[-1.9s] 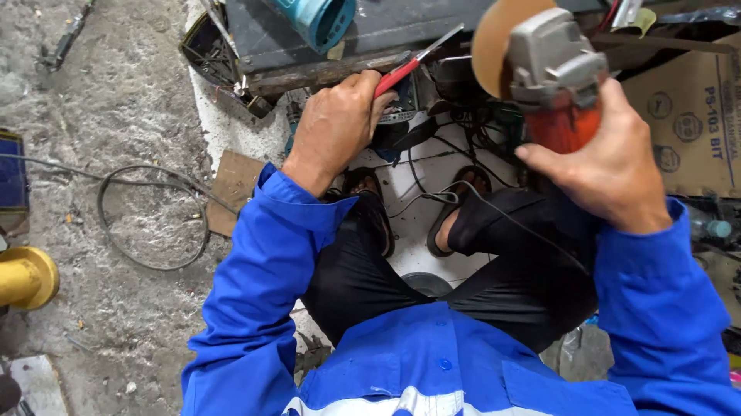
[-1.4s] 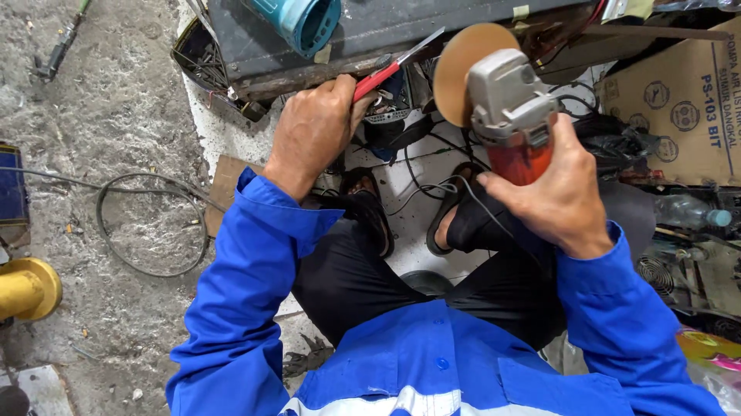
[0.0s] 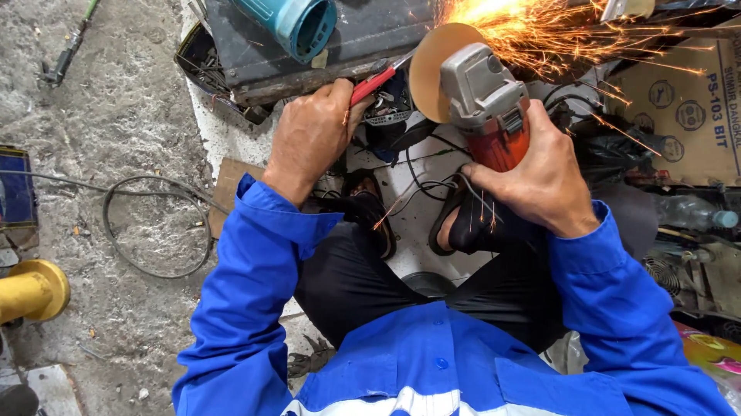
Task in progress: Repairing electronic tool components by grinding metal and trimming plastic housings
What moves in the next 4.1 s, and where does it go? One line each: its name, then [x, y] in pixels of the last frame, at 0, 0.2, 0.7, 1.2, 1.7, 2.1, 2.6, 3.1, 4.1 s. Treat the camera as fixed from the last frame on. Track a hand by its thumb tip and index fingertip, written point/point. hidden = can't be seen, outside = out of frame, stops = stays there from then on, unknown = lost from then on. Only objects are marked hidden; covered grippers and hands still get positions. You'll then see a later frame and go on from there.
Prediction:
orange and grey angle grinder: [484, 97] [497, 93] [488, 96] [505, 94] [495, 92] [545, 93] [513, 99] [484, 93] [486, 87]
right hand: [468, 166]/[502, 109] [476, 167]/[515, 106] [470, 166]/[505, 109] [481, 166]/[521, 112] [476, 163]/[514, 105] [509, 166]/[557, 107] [488, 172]/[526, 111] [468, 167]/[504, 111] [474, 160]/[506, 114]

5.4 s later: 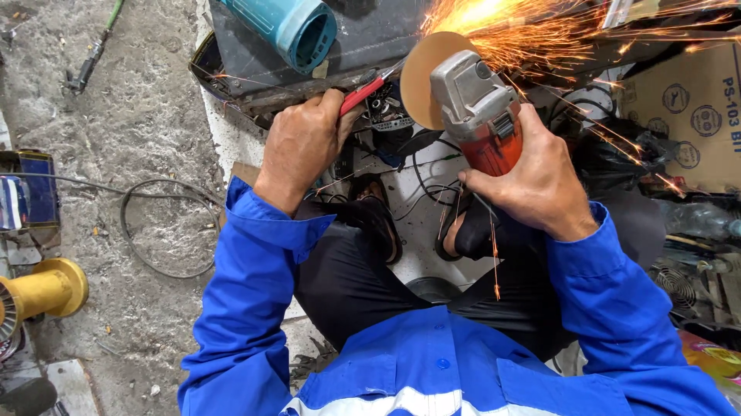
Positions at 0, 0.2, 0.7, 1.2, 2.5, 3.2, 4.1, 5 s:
orange and grey angle grinder: [475, 104] [500, 99] [543, 112] [531, 94] [472, 101] [480, 92] [481, 78] [470, 71]
red-handled knife: [374, 84] [375, 87] [383, 101] [387, 116] [393, 115] [392, 116] stops
left hand: [359, 110]/[333, 110] [357, 110]/[335, 112] [378, 129]/[360, 136] [397, 139]/[394, 155] [404, 137]/[393, 144] [405, 135]/[392, 141] [402, 136]/[390, 143] [392, 139]/[378, 147]
right hand: [465, 175]/[494, 125] [472, 174]/[516, 121] [497, 182]/[558, 131] [497, 160]/[558, 108] [489, 154]/[509, 97] [507, 156]/[521, 83] [504, 138]/[525, 73] [489, 122]/[513, 67]

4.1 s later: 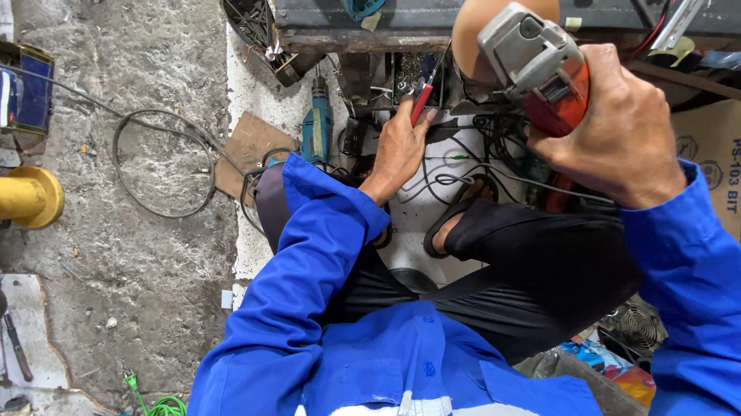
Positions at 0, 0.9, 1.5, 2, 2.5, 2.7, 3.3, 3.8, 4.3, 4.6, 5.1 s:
orange and grey angle grinder: [533, 62] [525, 52] [521, 50] [527, 51] [535, 46] [528, 51] [538, 42] [530, 44] [525, 46] [531, 40] [527, 44]
left hand: [433, 111]/[417, 116] [422, 111]/[406, 117] [417, 115]/[404, 119] [421, 111]/[404, 116] stops
right hand: [539, 129]/[578, 66] [529, 109]/[569, 56] [519, 108]/[561, 57] [528, 112]/[571, 56] [528, 105]/[579, 56] [530, 115]/[570, 56] [530, 108]/[581, 53] [530, 109]/[574, 55] [527, 110]/[568, 58] [528, 104]/[574, 47] [527, 108]/[574, 51]

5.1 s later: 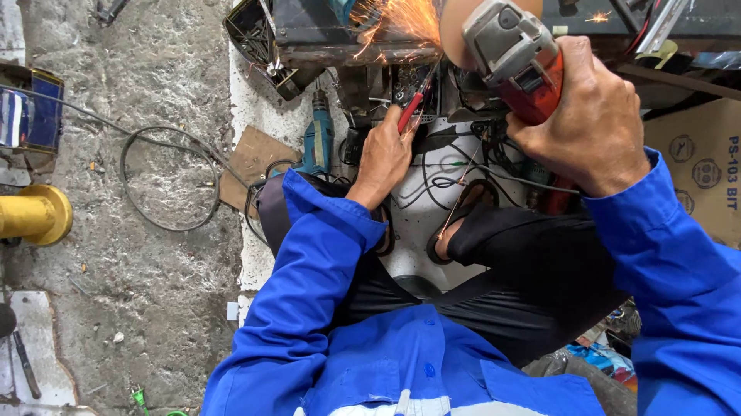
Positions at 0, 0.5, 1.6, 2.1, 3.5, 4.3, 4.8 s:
orange and grey angle grinder: [513, 54] [512, 54] [557, 50] [571, 51] [513, 55] stops
left hand: [418, 121]/[401, 128] [416, 120]/[400, 128] [422, 125]/[411, 146] [422, 124]/[400, 139] [422, 109]/[413, 118] [420, 112]/[413, 108] [422, 112]/[413, 116]
right hand: [517, 115]/[557, 60] [514, 115]/[553, 61] [542, 103]/[593, 45] [553, 108]/[609, 51] [518, 114]/[557, 59] stops

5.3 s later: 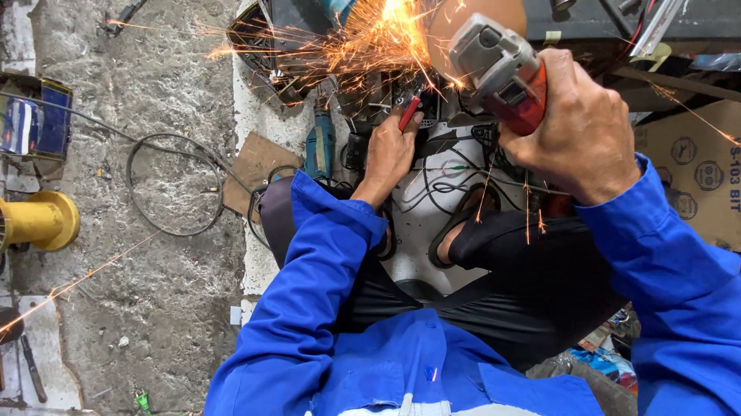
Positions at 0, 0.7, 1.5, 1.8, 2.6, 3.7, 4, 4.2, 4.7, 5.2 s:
orange and grey angle grinder: [498, 67] [502, 61] [498, 67] [501, 61] [506, 57] [503, 57] [505, 53] [507, 54] [499, 62] [497, 62]
right hand: [505, 121]/[538, 70] [512, 119]/[541, 71] [508, 125]/[539, 70] [509, 120]/[542, 66] [512, 118]/[547, 62] [512, 120]/[546, 61] [514, 110]/[548, 56] [517, 115]/[554, 55] [512, 118]/[544, 65] [513, 122]/[542, 69]

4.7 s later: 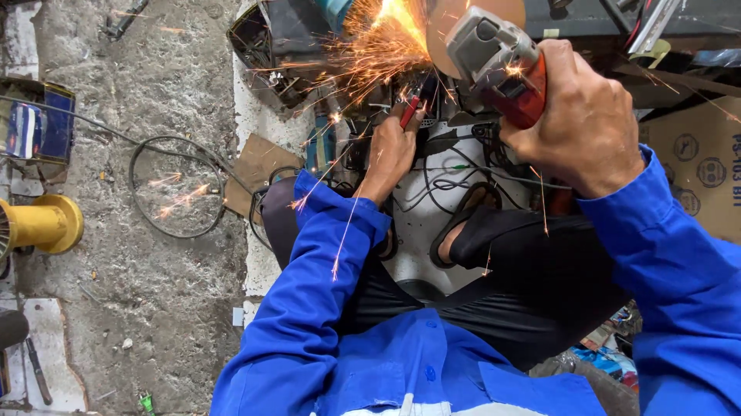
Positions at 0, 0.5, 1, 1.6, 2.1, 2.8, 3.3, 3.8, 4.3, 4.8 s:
orange and grey angle grinder: [497, 61] [494, 61] [503, 50] [502, 52] [490, 66] [503, 51] [497, 54] [546, 39] [536, 47] [494, 61]
left hand: [421, 112]/[414, 112] [419, 113]/[412, 112] [420, 113]/[411, 113] [420, 113]/[412, 112] [419, 113]/[411, 113] [420, 113]/[411, 114] [419, 113]/[410, 112] [431, 118]/[411, 145] [426, 112]/[419, 133] [424, 110]/[418, 119]
right hand: [510, 117]/[542, 63] [511, 121]/[539, 67] [516, 109]/[549, 52] [512, 107]/[548, 53] [505, 119]/[529, 66] [515, 115]/[548, 49] [511, 108]/[542, 61] [542, 98]/[593, 43] [539, 110]/[585, 56] [508, 119]/[541, 70]

